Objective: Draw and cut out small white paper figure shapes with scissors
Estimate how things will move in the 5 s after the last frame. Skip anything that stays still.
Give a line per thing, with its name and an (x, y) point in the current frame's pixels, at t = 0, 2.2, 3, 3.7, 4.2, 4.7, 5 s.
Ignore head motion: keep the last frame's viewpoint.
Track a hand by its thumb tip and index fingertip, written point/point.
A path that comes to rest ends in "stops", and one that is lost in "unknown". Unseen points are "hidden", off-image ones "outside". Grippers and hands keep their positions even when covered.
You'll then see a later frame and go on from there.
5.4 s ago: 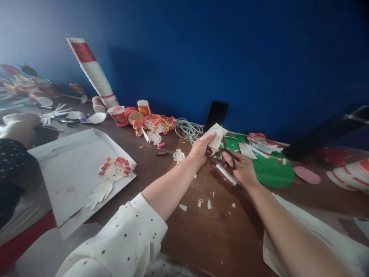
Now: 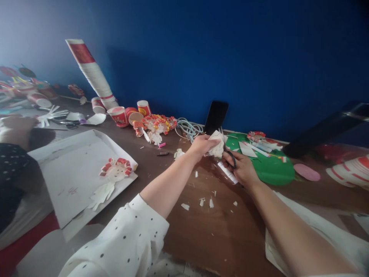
right hand: (223, 153)/(220, 156) (223, 154)/(220, 154) (224, 154)/(224, 159) stops

